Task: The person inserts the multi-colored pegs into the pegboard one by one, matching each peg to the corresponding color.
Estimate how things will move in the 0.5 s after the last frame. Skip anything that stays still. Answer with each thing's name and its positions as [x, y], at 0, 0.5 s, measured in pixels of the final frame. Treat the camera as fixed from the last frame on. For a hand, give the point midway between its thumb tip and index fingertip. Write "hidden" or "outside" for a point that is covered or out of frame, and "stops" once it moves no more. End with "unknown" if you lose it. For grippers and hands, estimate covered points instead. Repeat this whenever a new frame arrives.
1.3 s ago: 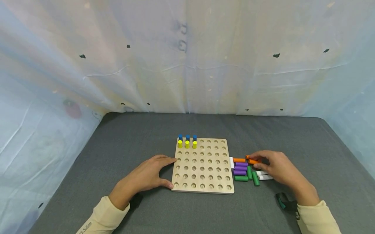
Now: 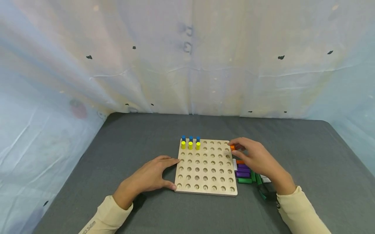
orange peg: [233, 148] [213, 149]
right hand: [229, 150] [210, 149]

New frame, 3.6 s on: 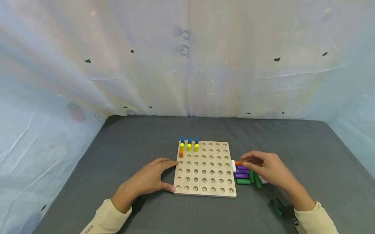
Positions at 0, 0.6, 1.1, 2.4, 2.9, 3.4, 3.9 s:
orange peg: [254, 161] [254, 161] [254, 160] [254, 154] [253, 156] [248, 153] [224, 151]
right hand: [240, 162] [250, 161] [250, 159] [250, 156] [250, 157] [244, 154] [222, 152]

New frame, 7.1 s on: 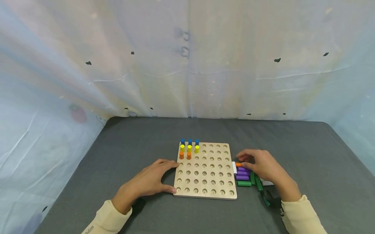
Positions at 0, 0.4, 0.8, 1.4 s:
orange peg: hidden [240, 162] [240, 157] [235, 151]

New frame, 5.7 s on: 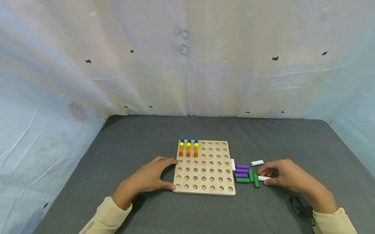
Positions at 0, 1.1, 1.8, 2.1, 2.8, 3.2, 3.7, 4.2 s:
white peg: [265, 178] [262, 169] [259, 164] [253, 161] [239, 157] [233, 155] [221, 153] [206, 155]
right hand: [259, 181] [258, 171] [255, 165] [249, 162] [235, 158] [229, 156] [218, 155] [203, 157]

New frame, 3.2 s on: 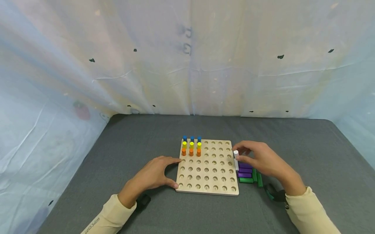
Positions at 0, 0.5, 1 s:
white peg: [236, 155] [224, 152] [209, 155]
right hand: [232, 155] [221, 154] [206, 156]

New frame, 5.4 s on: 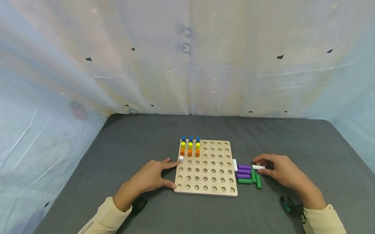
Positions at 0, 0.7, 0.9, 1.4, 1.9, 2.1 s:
white peg: [258, 167] [256, 168] [257, 166] [256, 159] [237, 156] [223, 154]
right hand: [254, 168] [252, 167] [253, 166] [251, 160] [234, 156] [223, 155]

